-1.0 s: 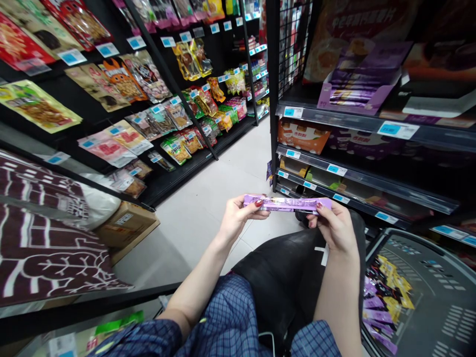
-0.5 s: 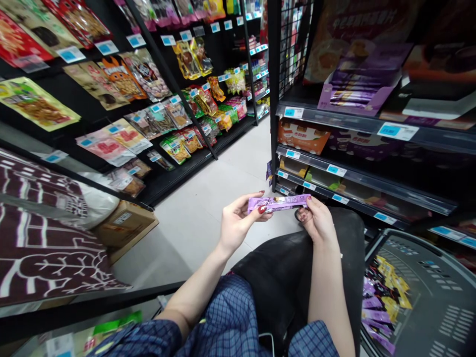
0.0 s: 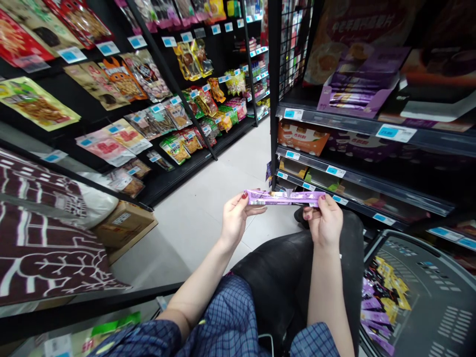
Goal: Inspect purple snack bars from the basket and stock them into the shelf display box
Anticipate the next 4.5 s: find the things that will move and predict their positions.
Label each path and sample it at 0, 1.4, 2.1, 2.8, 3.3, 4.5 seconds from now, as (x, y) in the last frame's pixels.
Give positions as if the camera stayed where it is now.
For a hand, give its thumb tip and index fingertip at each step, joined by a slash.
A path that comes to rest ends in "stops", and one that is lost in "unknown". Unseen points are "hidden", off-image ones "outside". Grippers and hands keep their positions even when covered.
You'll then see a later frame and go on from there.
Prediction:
purple snack bar: (286, 198) (287, 202) (284, 200) (291, 204) (289, 204) (284, 228)
left hand: (251, 193)/(260, 191) (252, 200)/(255, 192) (262, 200)/(257, 191) (262, 209)/(253, 194) (261, 208)/(252, 197) (283, 243)/(287, 239)
right hand: (319, 194)/(313, 198) (321, 194)/(318, 199) (314, 203)/(315, 194) (321, 215)/(328, 197) (320, 212)/(324, 193) (294, 205)/(298, 195)

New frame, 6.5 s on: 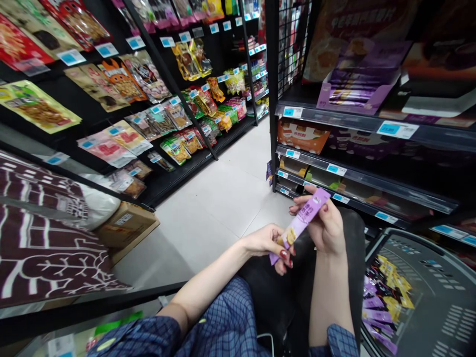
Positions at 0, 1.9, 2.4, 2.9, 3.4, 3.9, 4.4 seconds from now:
purple snack bar: hidden hidden (360, 80) (377, 37) (356, 176) (331, 212) (343, 216)
left hand: (287, 254)/(293, 253) (364, 115)/(369, 115) (382, 82)/(378, 78) (389, 38)/(386, 41) (380, 175)/(370, 177) (302, 214)/(303, 201) (291, 196)/(289, 187)
right hand: (318, 204)/(308, 190) (361, 238)/(358, 235) unknown

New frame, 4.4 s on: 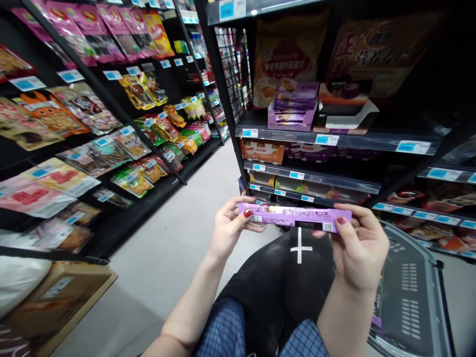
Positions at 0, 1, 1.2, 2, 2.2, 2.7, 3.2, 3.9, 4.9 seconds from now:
purple snack bar: (295, 216) (289, 212) (294, 214) (309, 230) (310, 232) (297, 214) (292, 212) (297, 225) (316, 240)
left hand: (253, 209)/(252, 200) (252, 209)/(256, 201) (252, 206)/(256, 199) (259, 246)/(258, 250) (259, 245)/(261, 247) (255, 218)/(251, 205) (252, 212)/(251, 201) (264, 239)/(258, 245) (305, 276)/(322, 274)
right hand: (335, 214)/(337, 206) (330, 203)/(330, 203) (334, 209)/(334, 207) (362, 232)/(360, 237) (362, 232)/(362, 237) (340, 211)/(345, 207) (328, 210)/(333, 199) (332, 208)/(335, 210) (324, 205)/(324, 204)

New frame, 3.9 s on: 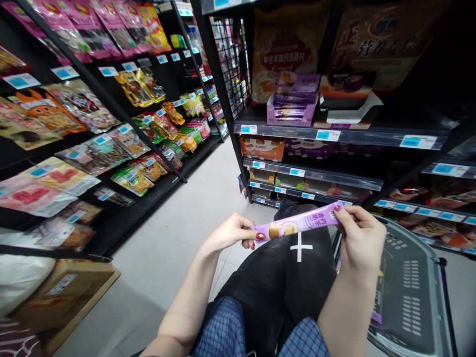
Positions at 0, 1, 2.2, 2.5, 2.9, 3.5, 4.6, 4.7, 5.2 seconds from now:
purple snack bar: (296, 224) (316, 239) (314, 218) (295, 207) (285, 208) (284, 216) (278, 235) (276, 237) (283, 234)
left hand: (263, 238)/(257, 244) (304, 277)/(322, 274) (300, 250)/(292, 247) (261, 212)/(265, 213) (246, 210)/(247, 201) (258, 223)/(256, 215) (274, 235)/(272, 237) (274, 240)/(279, 245) (282, 245)/(276, 246)
right hand: (333, 206)/(336, 209) (324, 203)/(325, 202) (338, 199)/(324, 193) (322, 205)/(325, 197) (309, 210)/(326, 199) (307, 219)/(312, 214) (288, 225)/(300, 227) (289, 228)/(300, 229) (291, 226)/(305, 220)

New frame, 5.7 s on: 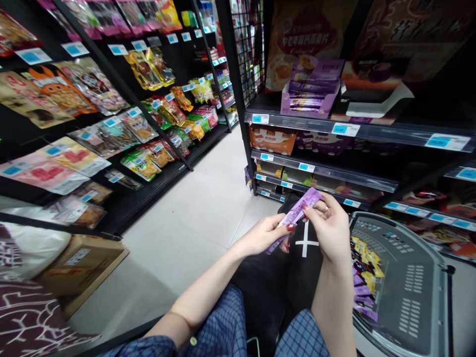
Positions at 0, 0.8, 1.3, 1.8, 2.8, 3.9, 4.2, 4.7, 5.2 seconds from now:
purple snack bar: (293, 218) (301, 221) (308, 227) (314, 228) (279, 228) (272, 207) (274, 204) (266, 209) (263, 230)
left hand: (296, 226)/(292, 230) (303, 229)/(300, 233) (303, 241)/(307, 247) (302, 258)/(308, 249) (268, 206)/(260, 197) (269, 208)/(273, 200) (272, 207)/(273, 206) (261, 199)/(265, 207) (263, 200)/(262, 209)
right hand: (301, 206)/(308, 193) (325, 197)/(317, 197) (334, 195)/(331, 199) (349, 200)/(344, 203) (269, 211)/(268, 201) (277, 203)/(272, 209) (280, 204)/(274, 210) (273, 205)/(264, 209) (271, 205)/(265, 209)

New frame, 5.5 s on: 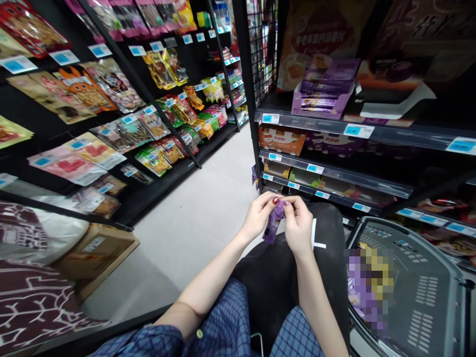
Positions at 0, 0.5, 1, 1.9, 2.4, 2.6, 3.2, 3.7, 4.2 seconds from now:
purple snack bar: (274, 220) (277, 225) (281, 224) (299, 204) (311, 205) (319, 213) (316, 206) (296, 204) (304, 201)
left hand: (279, 197)/(284, 202) (264, 190)/(265, 198) (274, 200)/(271, 203) (267, 205)/(264, 198) (273, 207)/(272, 197) (280, 210)/(280, 202) (273, 203)/(274, 201) (270, 209)/(270, 202) (265, 201)/(267, 196)
right hand: (285, 201)/(278, 203) (275, 219)/(272, 221) (267, 227)/(270, 228) (331, 201)/(329, 202) (351, 200)/(343, 208) (356, 212)/(346, 210) (359, 202)/(351, 209) (328, 195)/(327, 203) (344, 200)/(342, 202)

